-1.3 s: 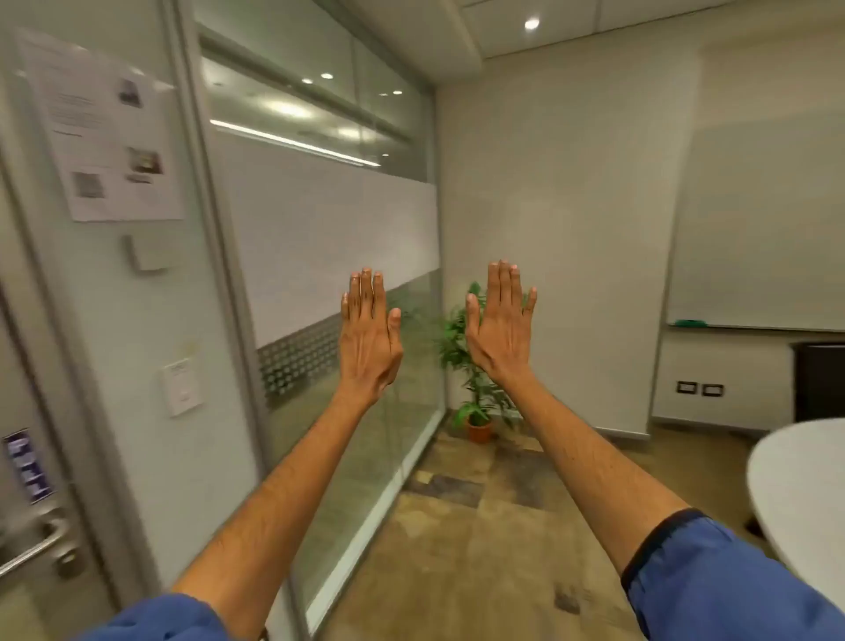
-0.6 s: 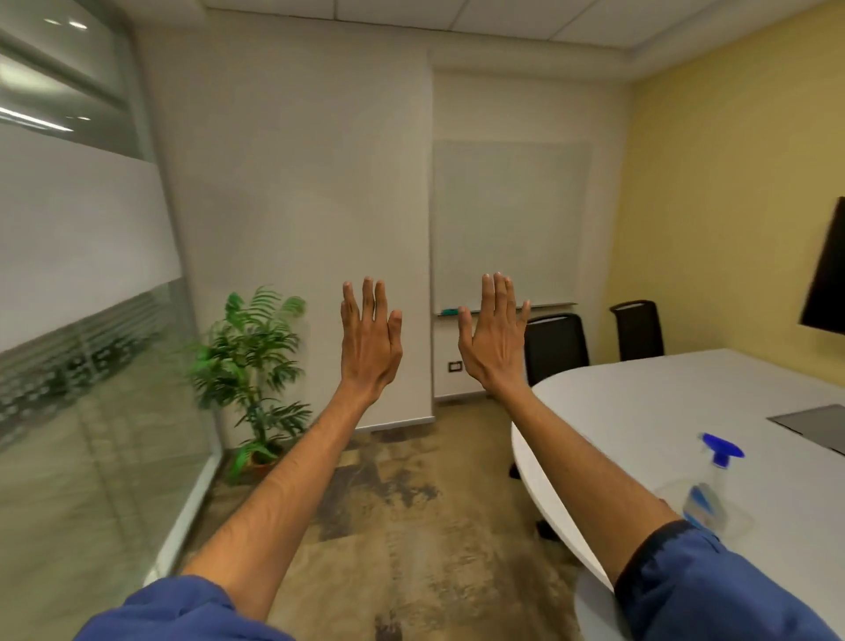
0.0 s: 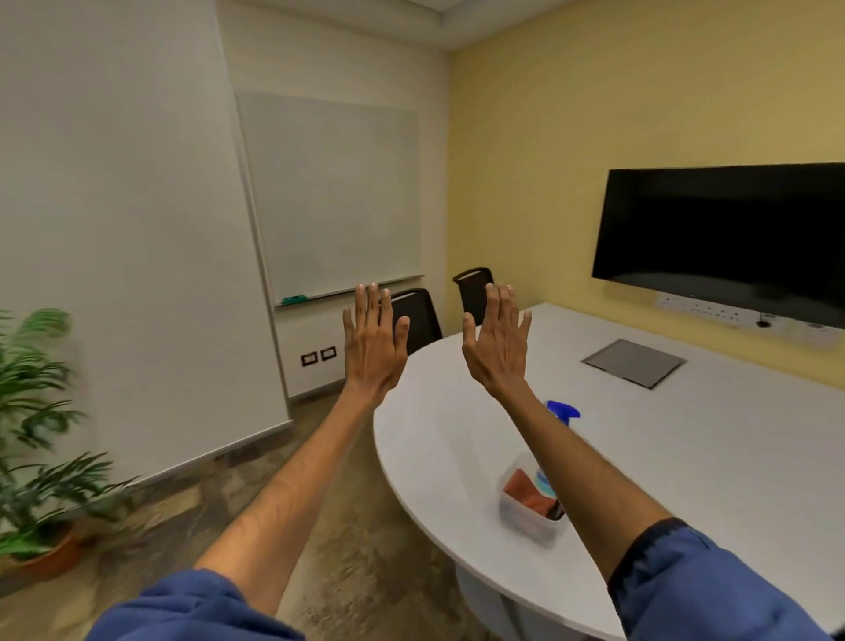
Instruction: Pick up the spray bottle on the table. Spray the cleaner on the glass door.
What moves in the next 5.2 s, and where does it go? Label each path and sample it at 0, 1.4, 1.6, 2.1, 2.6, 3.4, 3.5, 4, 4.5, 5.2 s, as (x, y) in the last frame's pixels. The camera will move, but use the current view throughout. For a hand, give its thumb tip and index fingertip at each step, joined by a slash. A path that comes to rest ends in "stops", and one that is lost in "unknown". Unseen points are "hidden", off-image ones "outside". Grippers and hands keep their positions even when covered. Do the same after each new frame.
clear spray bottle with blue trigger head: (553, 452) (553, 452) (557, 446) (555, 446) (551, 398) (462, 375) (439, 378) (277, 466) outside hidden
left hand: (400, 318)/(381, 290) (554, 406)/(550, 392) (554, 403)/(553, 398) (546, 401)/(540, 387) (562, 411)/(532, 391) (490, 394)/(456, 381) (470, 396)/(429, 381) (333, 484)/(268, 494) outside unknown
right hand: (470, 315)/(492, 286) (563, 413)/(574, 401) (563, 415)/(569, 408) (560, 409)/(565, 407) (563, 351)/(567, 354) (463, 335)/(462, 334) (440, 339)/(438, 339) (268, 425)/(270, 412) unknown

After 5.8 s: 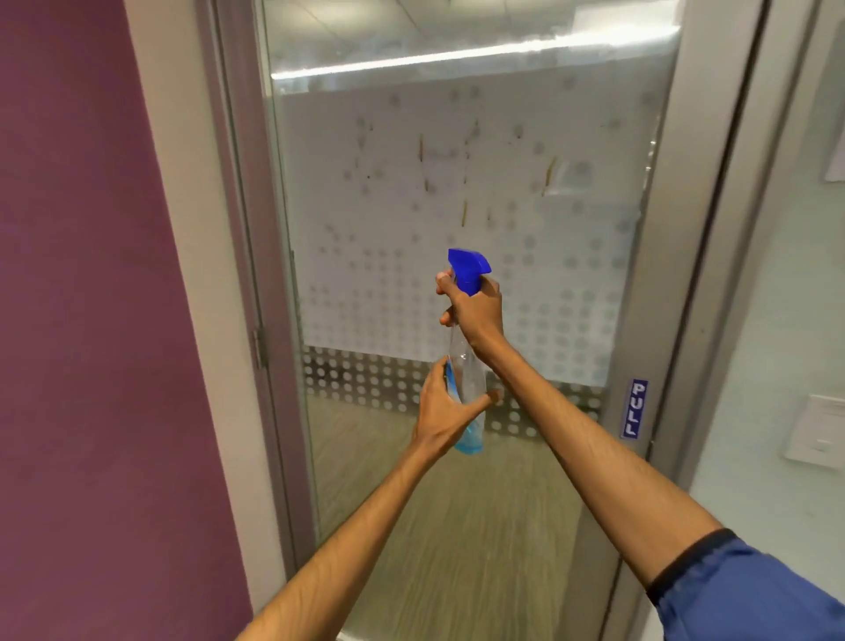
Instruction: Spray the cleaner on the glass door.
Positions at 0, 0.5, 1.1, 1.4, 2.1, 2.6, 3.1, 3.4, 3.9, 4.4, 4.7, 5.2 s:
clear spray bottle with blue trigger head: (466, 357) (357, 268) (345, 203) (358, 184) (359, 187) (423, 167) (395, 185) (381, 189) (403, 306) (511, 435) (652, 554) hidden
left hand: (498, 392)/(459, 357) (375, 292)/(365, 272) (321, 203)/(323, 191) (305, 169)/(289, 148) (312, 162)/(296, 136) (313, 164)/(295, 137) (312, 165)/(295, 139) (313, 165)/(295, 138) (390, 310)/(404, 307) (509, 480)/(530, 436) (655, 622)/(683, 555) unknown
right hand: (444, 276)/(446, 285) (334, 194)/(338, 203) (325, 124)/(332, 136) (337, 102)/(345, 115) (351, 112)/(352, 125) (427, 80)/(427, 91) (390, 104)/(390, 120) (376, 109)/(372, 122) (407, 229)/(422, 249) (518, 336)/(541, 369) (665, 412)/(690, 451) unknown

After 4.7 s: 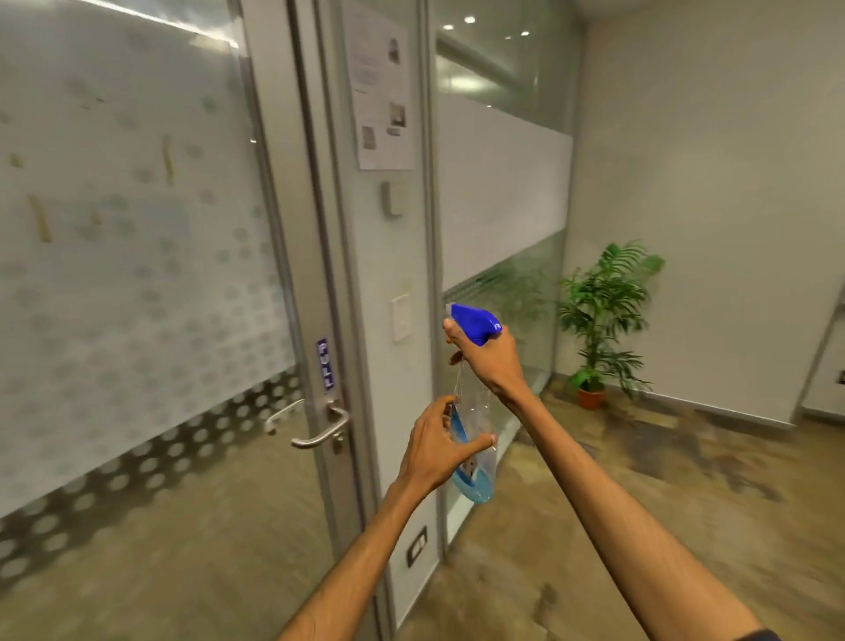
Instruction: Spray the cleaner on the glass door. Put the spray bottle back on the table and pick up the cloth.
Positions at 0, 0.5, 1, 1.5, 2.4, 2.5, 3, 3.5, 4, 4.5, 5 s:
clear spray bottle with blue trigger head: (473, 407) (677, 398) outside outside outside outside outside outside outside outside outside
left hand: (496, 435)/(461, 403) (699, 432)/(655, 398) outside outside outside outside outside outside outside outside outside
right hand: (445, 322)/(454, 338) (658, 324)/(668, 335) outside outside outside outside outside outside outside outside outside

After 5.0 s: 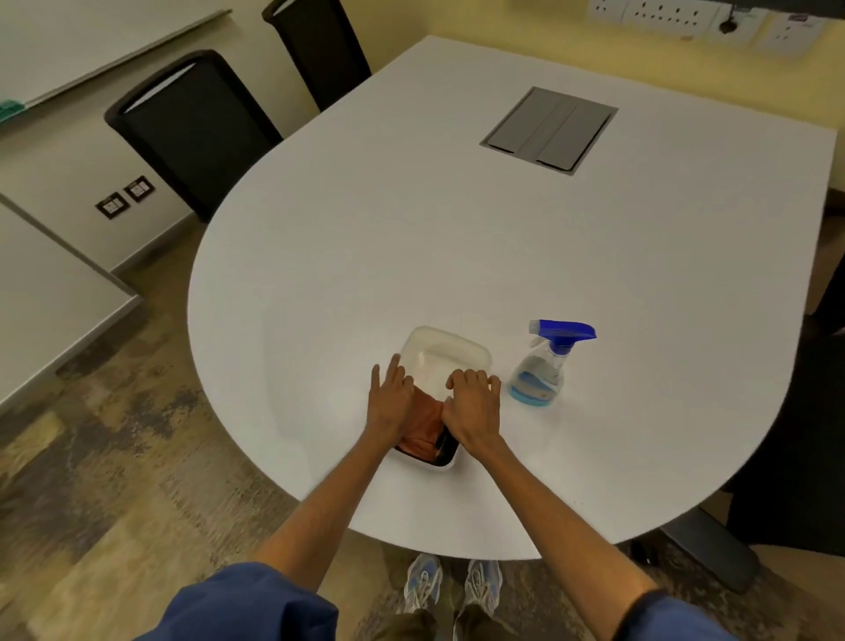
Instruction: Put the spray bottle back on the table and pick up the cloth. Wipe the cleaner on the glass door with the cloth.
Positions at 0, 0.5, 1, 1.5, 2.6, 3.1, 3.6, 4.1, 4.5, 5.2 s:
orange cloth with black trim: (425, 427) (418, 428) (416, 385) (354, 389) outside hidden hidden hidden hidden hidden
left hand: (413, 392)/(407, 377) (400, 409)/(398, 390) (376, 395)/(382, 365) (310, 384)/(319, 404) unknown
right hand: (456, 396)/(451, 385) (440, 412)/(448, 417) (436, 367)/(451, 365) (389, 373)/(357, 360) outside unknown

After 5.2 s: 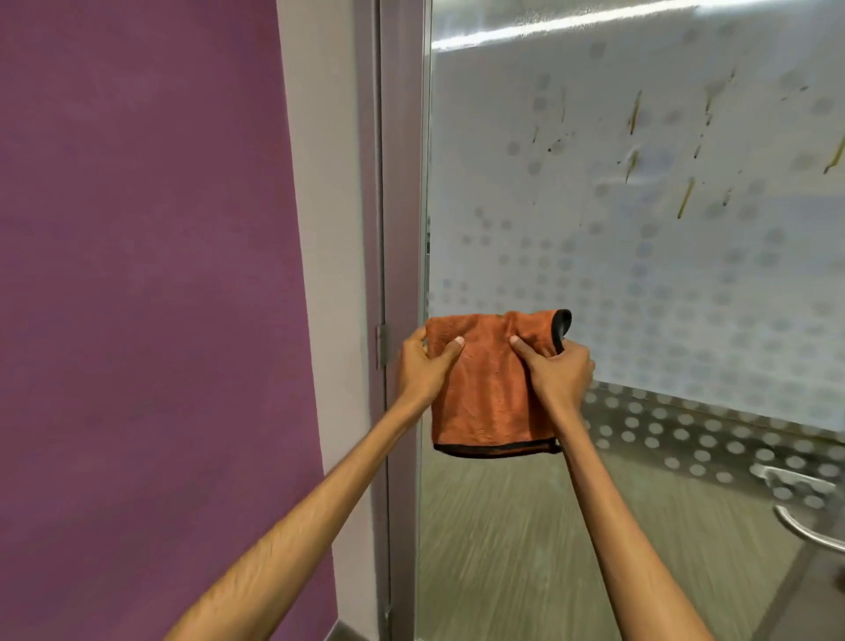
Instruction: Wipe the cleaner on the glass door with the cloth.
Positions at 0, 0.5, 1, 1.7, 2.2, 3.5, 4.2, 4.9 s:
orange cloth with black trim: (494, 383) (470, 311) (468, 240) (520, 71) (532, 22) (521, 221) (567, 215) (636, 235)
left hand: (461, 340)/(451, 331) (471, 281)/(461, 288) (460, 225)/(467, 228) (451, 122)/(439, 90) (445, 125)/(436, 94) (462, 192)/(452, 163) (480, 224)/(468, 195) (504, 230)/(498, 200)
right hand: (512, 336)/(530, 357) (477, 286)/(484, 292) (446, 268)/(471, 226) (513, 91)/(536, 23) (502, 24)/outside (504, 225)/(515, 191) (544, 213)/(562, 180) (607, 232)/(648, 205)

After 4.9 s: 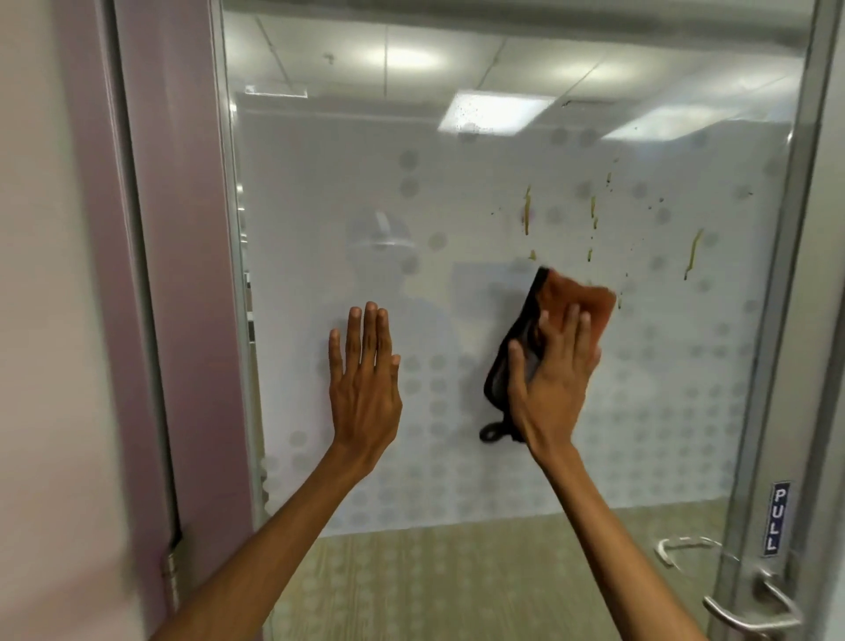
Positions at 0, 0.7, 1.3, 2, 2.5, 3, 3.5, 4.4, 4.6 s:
orange cloth with black trim: (551, 346) (593, 399) (615, 359) (694, 324) (671, 279) (618, 257) (581, 244) (533, 206) (533, 269)
left hand: (385, 353)/(371, 311) (457, 362)/(445, 321) (512, 355)/(501, 313) (492, 343)/(484, 300) (469, 304)/(463, 258) (439, 286)/(426, 240) (418, 292)/(404, 247) (412, 244)/(393, 195) (410, 249)/(394, 198)
right hand: (516, 345)/(553, 311) (573, 419)/(580, 363) (573, 361)/(601, 317) (676, 322)/(701, 270) (651, 270)/(672, 219) (598, 246)/(607, 198) (555, 238)/(570, 185) (503, 202)/(510, 140) (513, 275)/(499, 223)

